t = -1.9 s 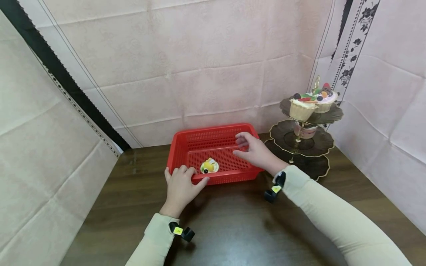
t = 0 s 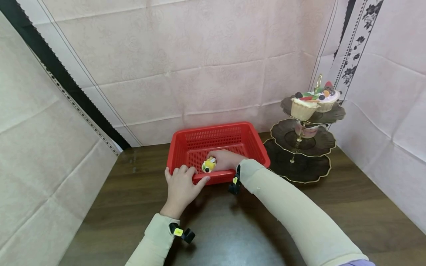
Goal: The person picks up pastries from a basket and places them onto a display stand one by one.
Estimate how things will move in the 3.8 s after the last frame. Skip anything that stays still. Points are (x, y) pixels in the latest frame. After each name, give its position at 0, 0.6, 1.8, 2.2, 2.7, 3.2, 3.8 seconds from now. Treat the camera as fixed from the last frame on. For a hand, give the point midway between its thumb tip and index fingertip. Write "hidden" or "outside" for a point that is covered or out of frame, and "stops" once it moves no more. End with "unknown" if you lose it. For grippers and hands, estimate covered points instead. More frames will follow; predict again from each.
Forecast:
small cake with yellow fruit topping: (209, 165) (218, 157) (265, 131) (278, 131) (286, 134) (295, 136) (298, 137)
right hand: (206, 167) (215, 158) (263, 127) (276, 126) (285, 127) (294, 130) (297, 131)

